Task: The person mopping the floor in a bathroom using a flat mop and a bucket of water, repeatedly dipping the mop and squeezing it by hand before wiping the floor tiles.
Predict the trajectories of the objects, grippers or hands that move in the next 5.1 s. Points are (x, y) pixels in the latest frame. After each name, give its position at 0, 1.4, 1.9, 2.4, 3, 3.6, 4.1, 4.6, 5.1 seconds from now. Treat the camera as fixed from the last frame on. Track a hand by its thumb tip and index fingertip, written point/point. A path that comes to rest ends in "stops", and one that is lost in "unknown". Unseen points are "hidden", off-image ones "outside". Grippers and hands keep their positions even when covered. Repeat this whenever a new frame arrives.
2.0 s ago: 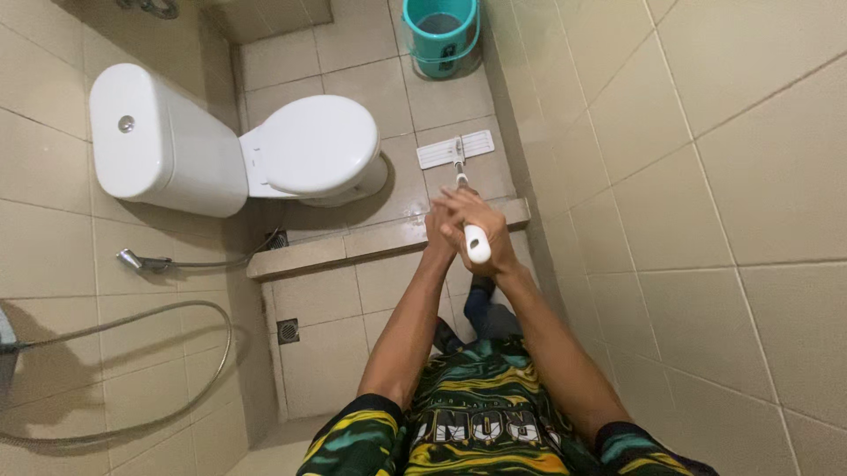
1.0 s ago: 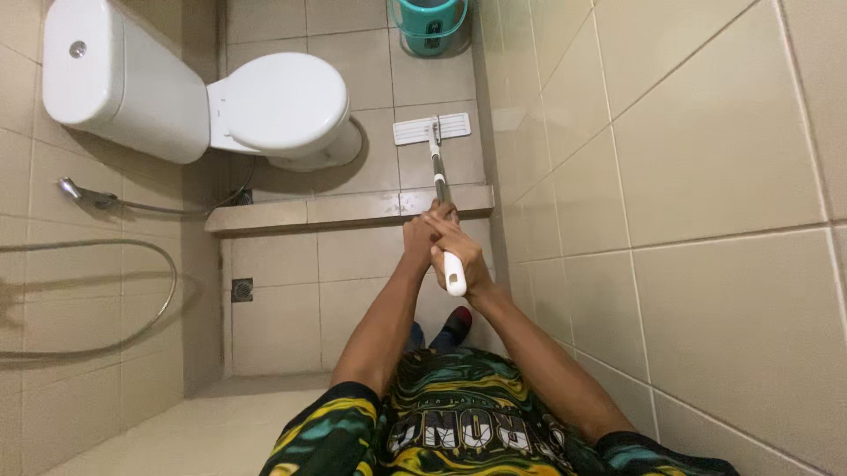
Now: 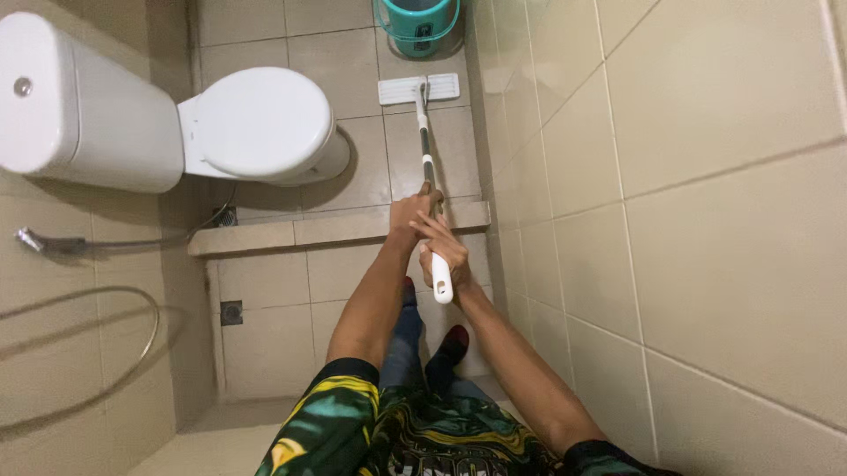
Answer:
white flat mop with metal pole: (427, 165) (448, 292) (451, 285) (439, 232) (427, 135) (423, 126) (433, 218) (452, 281) (456, 246)
left hand: (436, 215)/(438, 202) (474, 307)/(456, 298) (468, 314)/(464, 302) (453, 266)/(451, 251) (435, 180)/(437, 166) (440, 170)/(432, 151) (452, 247)/(443, 231) (484, 282)/(473, 267) (483, 246)/(473, 238)
right hand: (424, 243)/(425, 254) (440, 384)/(440, 380) (450, 389)/(458, 397) (434, 322)/(440, 327) (411, 204)/(413, 209) (404, 200)/(406, 201) (421, 298)/(423, 296) (467, 337)/(464, 339) (466, 314)/(476, 326)

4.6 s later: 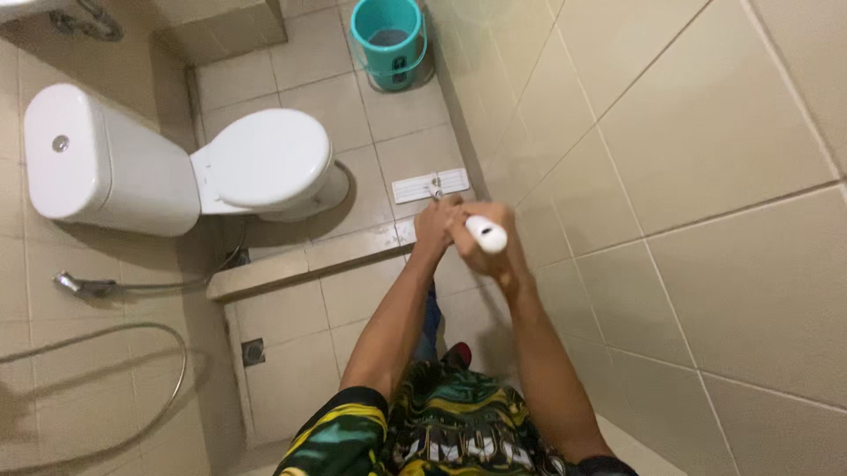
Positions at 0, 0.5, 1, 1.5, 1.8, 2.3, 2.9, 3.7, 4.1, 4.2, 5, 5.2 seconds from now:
white flat mop with metal pole: (441, 202) (437, 161) (388, 53) (388, 23) (387, 8) outside outside (425, 68) (350, 56) (319, 63) (305, 81) (344, 71)
left hand: (474, 214)/(462, 205) (466, 178)/(456, 175) (414, 91)/(413, 91) (415, 71)/(411, 67) (413, 48)/(406, 41) (417, 6)/(407, 21) (437, 28)/(428, 40) (447, 113)/(446, 114) (389, 108)/(390, 108) (360, 111)/(361, 111) (344, 115)/(342, 123) (377, 107)/(374, 114)
right hand: (457, 221)/(455, 229) (447, 180)/(458, 190) (377, 90)/(392, 97) (372, 25)/(392, 41) outside outside outside outside outside outside outside outside

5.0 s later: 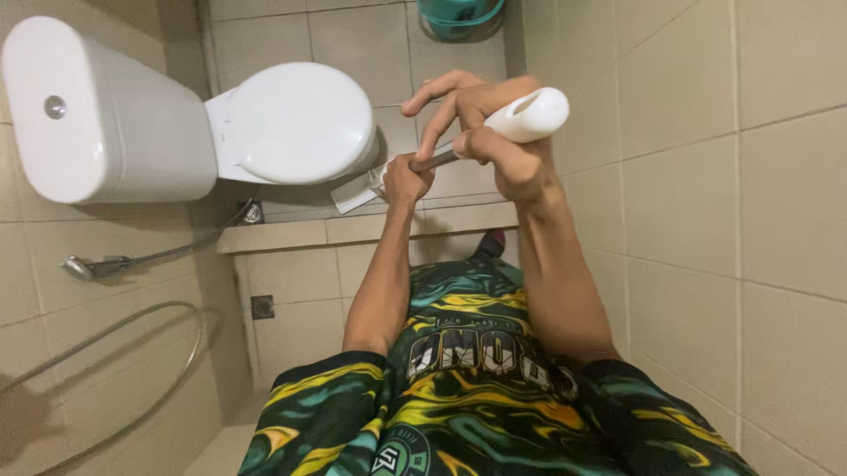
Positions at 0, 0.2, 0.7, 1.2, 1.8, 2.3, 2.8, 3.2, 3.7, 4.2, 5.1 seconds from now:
white flat mop with metal pole: (421, 164) (472, 168) (570, 190) (536, 188) (395, 195) (458, 189) (530, 142) (482, 71) (461, 102) (480, 127) (484, 91)
left hand: (432, 162)/(425, 166) (474, 165)/(466, 167) (560, 180)/(550, 183) (522, 180)/(517, 185) (401, 185)/(400, 185) (456, 176)/(451, 184) (518, 127)/(503, 134) (499, 96)/(486, 97) (486, 104)/(472, 104) (487, 112)/(475, 123) (492, 75)/(473, 67)
right hand: (472, 148)/(496, 161) (555, 159)/(576, 171) (720, 160)/(737, 184) (700, 189)/(694, 185) (418, 201)/(429, 207) (512, 195)/(521, 201) (602, 188)/(623, 183) (510, 132)/(519, 130) (474, 119)/(491, 123) (478, 76)/(498, 79) (532, 99)/(555, 109)

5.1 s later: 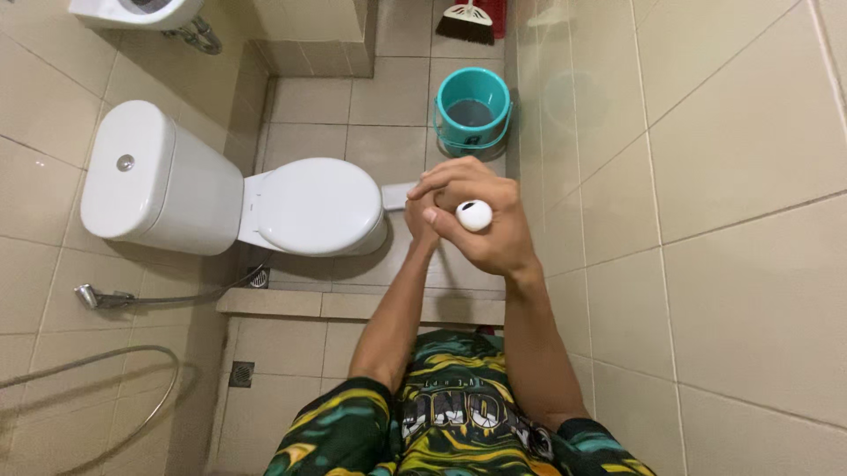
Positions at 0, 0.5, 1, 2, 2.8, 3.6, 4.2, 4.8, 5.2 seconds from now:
white flat mop with metal pole: (430, 201) (423, 176) (426, 176) (479, 246) (488, 290) (371, 263) (335, 259) (413, 279) (473, 258)
left hand: (453, 188)/(441, 179) (446, 202)/(439, 192) (445, 177)/(442, 184) (489, 242)/(482, 245) (491, 284)/(495, 280) (397, 264)/(397, 268) (366, 256)/(362, 263) (440, 261)/(432, 265) (494, 245)/(482, 247)
right hand: (432, 217)/(451, 226) (424, 210)/(430, 212) (419, 106)/(418, 121) (526, 168)/(523, 186) (506, 289)/(518, 294) (340, 229)/(356, 233) (293, 236)/(307, 240) (382, 298)/(403, 309) (481, 292)/(501, 299)

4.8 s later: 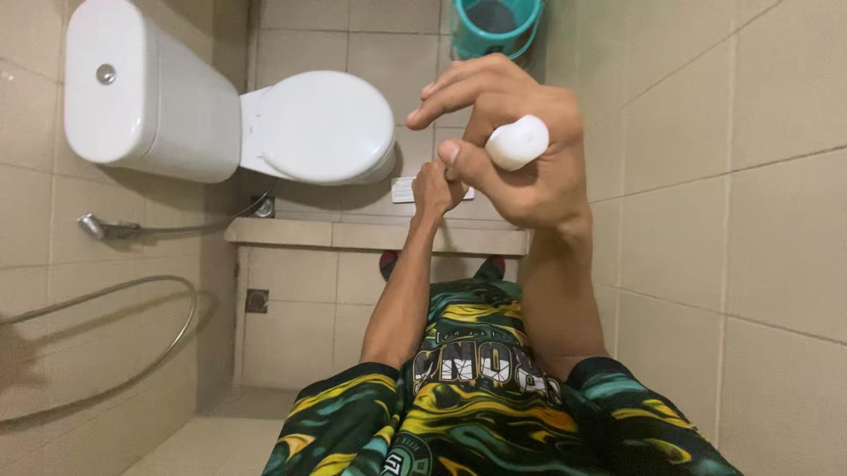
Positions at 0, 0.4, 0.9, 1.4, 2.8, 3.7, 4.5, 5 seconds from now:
white flat mop with metal pole: (450, 176) (514, 153) (506, 104) (493, 73) (466, 84) (467, 96) (517, 126) (486, 80)
left hand: (467, 171)/(457, 176) (526, 151)/(510, 155) (529, 124)/(520, 103) (497, 102)/(487, 107) (482, 92)/(473, 103) (476, 116)/(471, 126) (510, 128)/(503, 139) (495, 93)/(489, 93)
right hand: (448, 152)/(471, 166) (553, 153)/(575, 160) (518, 100)/(540, 108) outside (479, 46)/(497, 58) outside (565, 45)/(563, 61) (502, 48)/(513, 56)

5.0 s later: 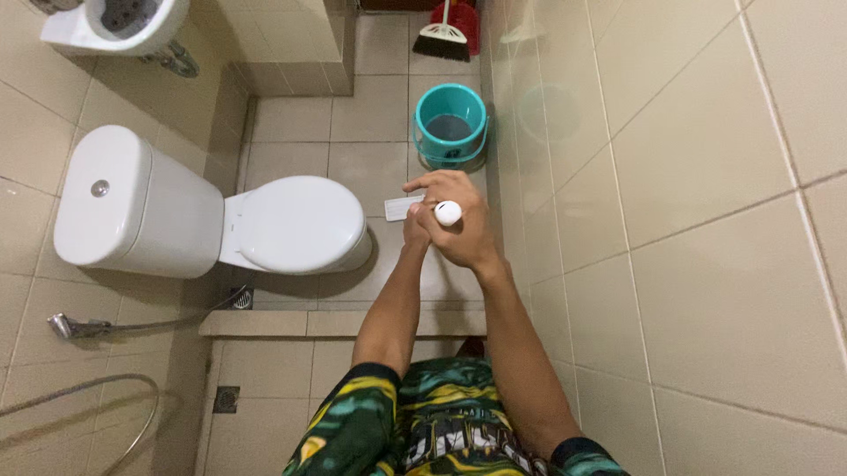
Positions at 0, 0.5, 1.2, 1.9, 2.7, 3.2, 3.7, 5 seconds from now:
white flat mop with metal pole: (426, 208) (427, 209) (425, 234) (445, 201) (443, 216) (431, 241) (456, 242) (457, 258)
left hand: (444, 206)/(440, 204) (443, 211)/(440, 215) (444, 232)/(439, 243) (463, 204)/(463, 210) (458, 223)/(454, 234) (451, 237)/(443, 247) (470, 224)/(461, 236) (467, 257)/(459, 263)
right hand: (417, 208)/(427, 213) (415, 134)/(423, 147) (416, 163)/(418, 176) (450, 199)/(449, 203) (437, 112)/(439, 133) (414, 153)/(414, 166) (460, 226)/(464, 242) (469, 157)/(461, 173)

